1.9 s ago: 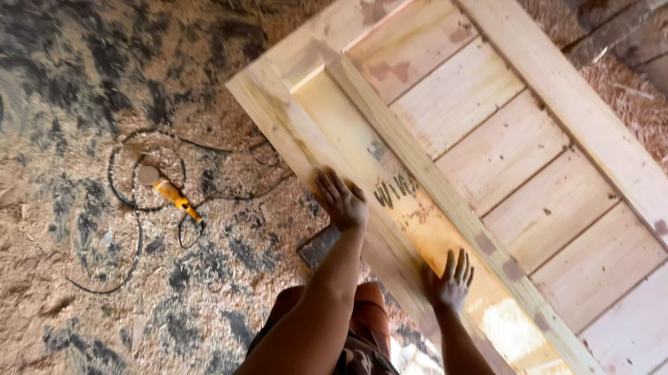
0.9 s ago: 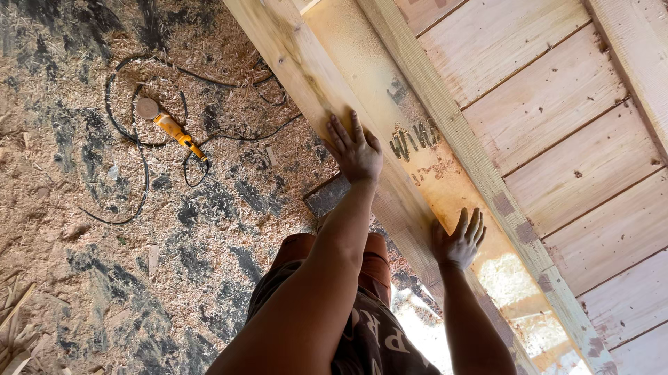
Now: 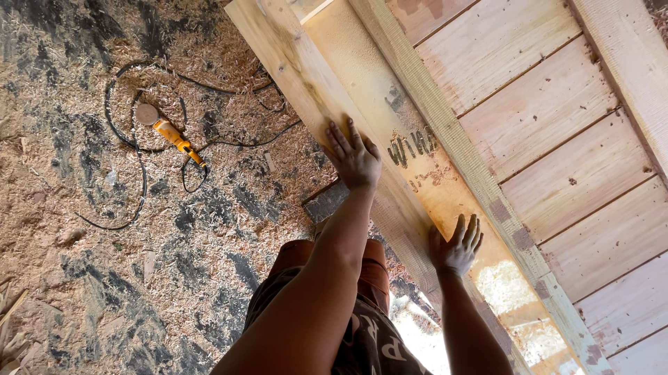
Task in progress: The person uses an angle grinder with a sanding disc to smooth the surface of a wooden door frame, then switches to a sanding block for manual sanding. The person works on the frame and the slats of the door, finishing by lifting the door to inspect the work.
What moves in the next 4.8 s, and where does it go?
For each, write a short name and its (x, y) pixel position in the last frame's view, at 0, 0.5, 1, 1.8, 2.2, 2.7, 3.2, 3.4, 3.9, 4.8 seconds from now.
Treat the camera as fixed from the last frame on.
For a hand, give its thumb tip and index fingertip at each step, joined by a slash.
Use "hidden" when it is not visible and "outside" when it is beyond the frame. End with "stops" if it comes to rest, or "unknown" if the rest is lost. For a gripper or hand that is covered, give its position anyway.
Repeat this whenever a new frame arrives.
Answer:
right hand: (437, 226)/(463, 214) (435, 226)/(463, 214) (436, 226)/(463, 214) (436, 224)/(462, 212) (438, 227)/(464, 214) (434, 231)/(468, 217) (414, 240)/(432, 212) (397, 248)/(414, 208) (398, 247)/(414, 205) (398, 264)/(406, 215)

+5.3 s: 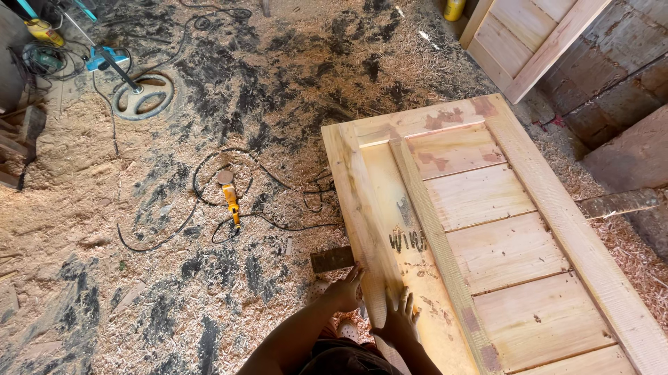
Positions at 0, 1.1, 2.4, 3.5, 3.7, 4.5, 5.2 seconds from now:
left hand: (361, 306)/(362, 267) (358, 306)/(362, 267) (364, 302)/(362, 268) (371, 322)/(387, 292) (371, 323)/(386, 293) stops
right hand: (369, 334)/(388, 287) (367, 334)/(388, 288) (455, 314)/(470, 296) (450, 342)/(491, 347) (437, 336)/(470, 330) (489, 365)/(495, 359) (532, 323)/(529, 321)

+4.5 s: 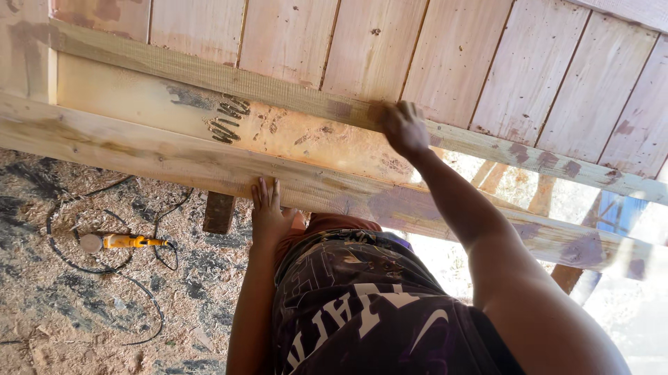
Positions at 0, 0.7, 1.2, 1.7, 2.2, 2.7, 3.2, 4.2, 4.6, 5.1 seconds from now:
left hand: (295, 208)/(276, 179) (298, 209)/(276, 178) (297, 205)/(278, 177) (298, 208)/(277, 179) (299, 208)/(278, 178) (295, 208)/(277, 178) (298, 208)/(276, 176) (295, 208)/(275, 178) (293, 205)/(275, 174) (319, 143)/(307, 116)
right hand: (385, 117)/(384, 107) (382, 33)/(378, 34) (319, 101)/(321, 100) (292, 128)/(297, 88) (311, 152)/(322, 113) (326, 109)/(326, 93) (360, 107)/(369, 104) (348, 120)/(353, 96) (340, 115)/(357, 89) (337, 129)/(349, 99)

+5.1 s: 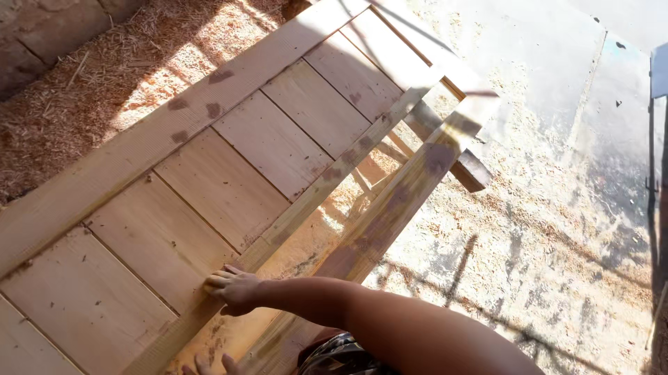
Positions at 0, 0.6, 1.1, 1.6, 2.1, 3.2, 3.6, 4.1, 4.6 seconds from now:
left hand: (223, 341)/(192, 341) (106, 349)/(65, 370) (108, 350)/(66, 367) (103, 351)/(66, 366) (101, 353)/(61, 369) (100, 358)/outside outside outside outside
right hand: (221, 316)/(204, 292) (147, 216)/(155, 183) (21, 313)/outside (82, 265)/(61, 245) (63, 259)/(34, 250) (35, 314)/(25, 278) (35, 313)/(23, 279) (36, 313)/(20, 281) (41, 309)/(26, 278)

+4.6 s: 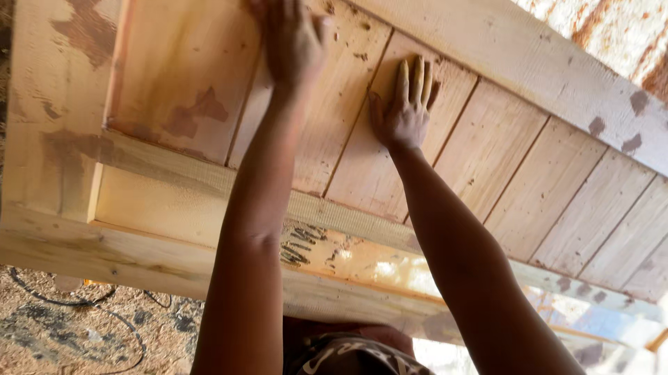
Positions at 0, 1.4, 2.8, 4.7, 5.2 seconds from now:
left hand: (322, 14)/outside (294, 140)/(262, 115) unknown
right hand: (373, 90)/(407, 59) (405, 152)/(401, 169) (382, 209)/(407, 186) (375, 210)/(403, 183) (374, 216)/(399, 189)

